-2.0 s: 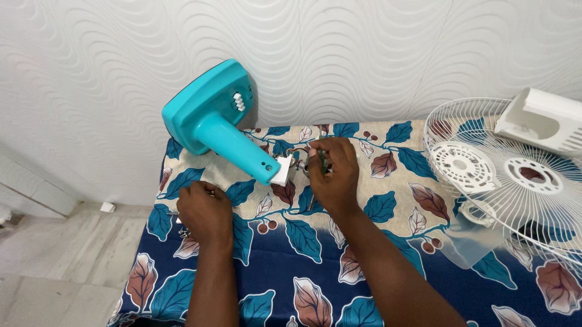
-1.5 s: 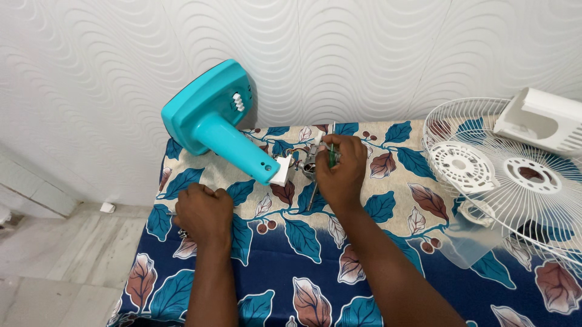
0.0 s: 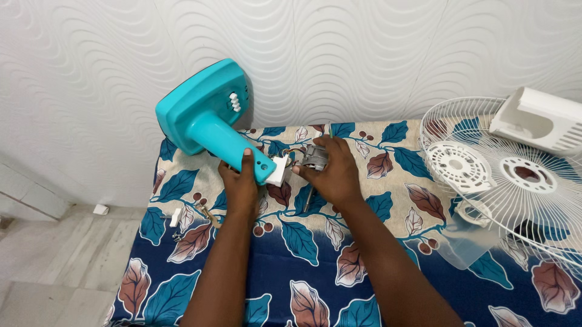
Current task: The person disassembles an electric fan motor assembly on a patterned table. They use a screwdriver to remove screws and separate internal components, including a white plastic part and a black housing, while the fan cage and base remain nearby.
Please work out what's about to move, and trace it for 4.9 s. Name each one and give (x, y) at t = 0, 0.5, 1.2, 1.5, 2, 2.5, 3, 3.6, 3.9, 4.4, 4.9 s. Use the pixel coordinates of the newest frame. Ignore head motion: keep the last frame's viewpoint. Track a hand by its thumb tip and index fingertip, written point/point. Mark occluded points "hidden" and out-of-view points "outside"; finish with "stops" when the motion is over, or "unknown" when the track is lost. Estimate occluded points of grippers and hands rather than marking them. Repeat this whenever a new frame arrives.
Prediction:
fan motor with white bracket: (315, 159) (316, 158) (322, 155) (326, 153) (326, 153) (323, 153) (322, 151) (315, 158) (316, 157) (317, 156) (320, 154)
green screwdriver: hidden (328, 135) (335, 134) (345, 138) (346, 140) (343, 143) (341, 138) (325, 136) (327, 135) (335, 136) (341, 137)
left hand: (248, 151)/(232, 152) (238, 149)/(228, 150) (234, 148)/(225, 148) (236, 148)/(228, 147) (250, 161)/(219, 154) (281, 179)/(266, 142) (277, 169)/(266, 157) (261, 157)/(259, 160) (285, 173)/(261, 142) (271, 183)/(263, 146) (269, 170)/(267, 153)
right hand: (294, 171)/(318, 140) (296, 169)/(315, 146) (302, 157)/(322, 141) (314, 150)/(330, 134) (316, 146)/(329, 137) (312, 149)/(326, 137) (307, 152)/(324, 138) (293, 163)/(313, 140) (293, 163)/(312, 141) (301, 156)/(319, 141) (306, 153)/(324, 139)

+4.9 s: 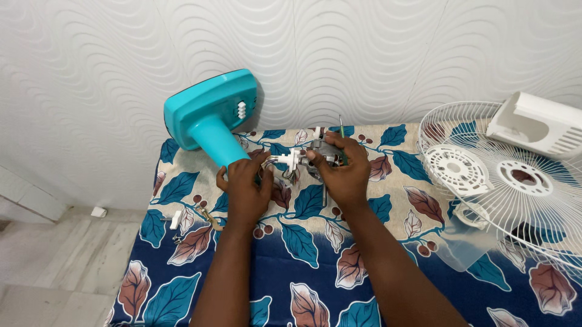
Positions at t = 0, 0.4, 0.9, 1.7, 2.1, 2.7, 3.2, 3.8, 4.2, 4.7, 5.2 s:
teal fan base with neck: (214, 127) (215, 128) (215, 127) (218, 124) (233, 122) (257, 118) (250, 119) (252, 118) (234, 101) (229, 125) (198, 145)
left hand: (271, 171)/(270, 155) (258, 164)/(261, 152) (250, 163)/(251, 157) (250, 162)/(247, 150) (298, 175)/(290, 157) (258, 160)/(243, 139) (251, 159)/(221, 150) (246, 155)/(236, 159) (228, 149)/(229, 152) (226, 187)/(234, 186) (223, 205)/(234, 199)
right hand: (309, 154)/(326, 141) (319, 149)/(332, 137) (322, 148)/(333, 136) (318, 149)/(334, 138) (314, 150)/(333, 140) (307, 156)/(328, 142) (306, 156)/(328, 142) (302, 163)/(324, 142) (314, 156)/(335, 139) stops

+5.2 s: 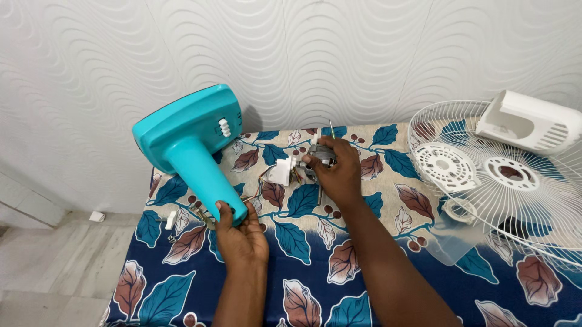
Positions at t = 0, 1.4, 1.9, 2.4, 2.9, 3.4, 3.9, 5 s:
teal fan base with neck: (190, 147) (200, 133) stops
fan motor with white bracket: (320, 157) (321, 159) (321, 156) (324, 148) (315, 147) (306, 150) (308, 155) (315, 146)
green screwdriver: (333, 134) (349, 152) (351, 140) (353, 125) (344, 130) (339, 127) (335, 123) (347, 122)
left hand: (216, 205)/(228, 200) (303, 178)/(293, 150) (300, 179)/(292, 147) (304, 175)/(295, 141) (319, 183)/(286, 134) (311, 174)/(289, 132) (312, 177)/(290, 134) (313, 184)/(293, 130)
right hand: (303, 159)/(321, 143) (331, 146)/(335, 145) (315, 173)/(332, 145) (319, 171)/(342, 122) (308, 171)/(333, 125) (315, 173)/(324, 129) (302, 174)/(322, 127) (326, 155)/(336, 119)

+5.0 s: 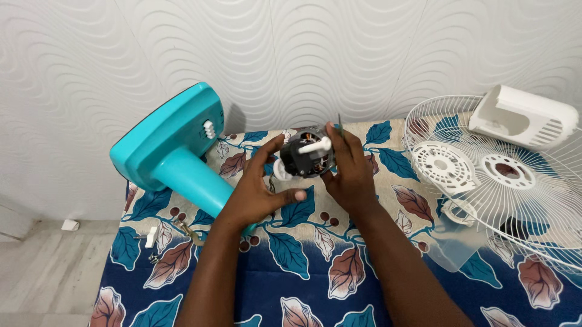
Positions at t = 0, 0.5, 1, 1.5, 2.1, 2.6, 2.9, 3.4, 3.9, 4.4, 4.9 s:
fan motor with white bracket: (306, 154) (331, 140) (339, 136) (347, 136) (312, 154) (298, 160) (298, 160) (291, 164) (290, 164) stops
green screwdriver: (340, 128) (358, 131) (358, 155) (366, 156) (351, 129) (328, 130) (344, 148) (347, 162) (317, 177) (306, 186) (300, 188)
left hand: (307, 197)/(282, 138) (280, 177)/(280, 149) (275, 160)/(287, 155) (278, 168)/(288, 158) (294, 185)/(278, 133) (308, 182)/(287, 140) (304, 182)/(287, 142) (298, 178)/(284, 146) (294, 181)/(284, 147) (287, 181)/(282, 144) (287, 184)/(284, 144)
right hand: (319, 164)/(330, 125) (314, 170)/(341, 124) (326, 156)/(339, 133) (342, 147)/(346, 131) (306, 175)/(337, 126) (299, 181)/(318, 131) (306, 187)/(339, 122) (330, 160)/(324, 155) (301, 180)/(305, 171) (288, 188)/(299, 179) (284, 194)/(291, 179)

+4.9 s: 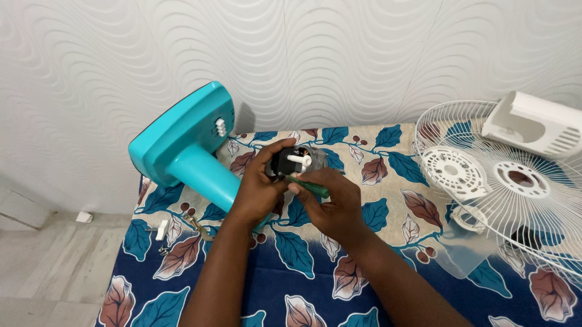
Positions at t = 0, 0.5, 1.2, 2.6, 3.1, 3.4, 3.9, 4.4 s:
right hand: (292, 191)/(299, 177) (297, 187)/(296, 175) (298, 193)/(303, 180) (309, 180)/(317, 153) (301, 188)/(317, 168) (307, 179)/(320, 153) (305, 179)/(314, 157) (307, 181)/(313, 163)

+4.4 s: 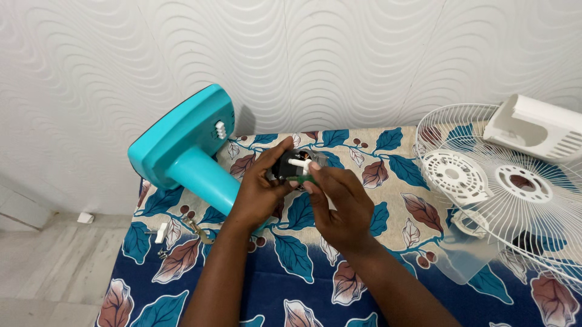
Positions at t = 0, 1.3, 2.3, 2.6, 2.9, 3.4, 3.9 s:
green screwdriver: (306, 179) (323, 174) (334, 173) (334, 191) (325, 215) (320, 202) (315, 186)
left hand: (299, 188)/(292, 139) (306, 197)/(299, 160) (308, 192)/(299, 154) (304, 190)/(296, 151) (304, 192)/(296, 152) (307, 187)/(299, 146) (307, 189)/(299, 148)
right hand: (307, 184)/(313, 166) (308, 183)/(309, 162) (316, 171)/(324, 162) (314, 204)/(318, 196) (313, 227)/(312, 219) (326, 194)/(312, 192) (336, 183)/(327, 185)

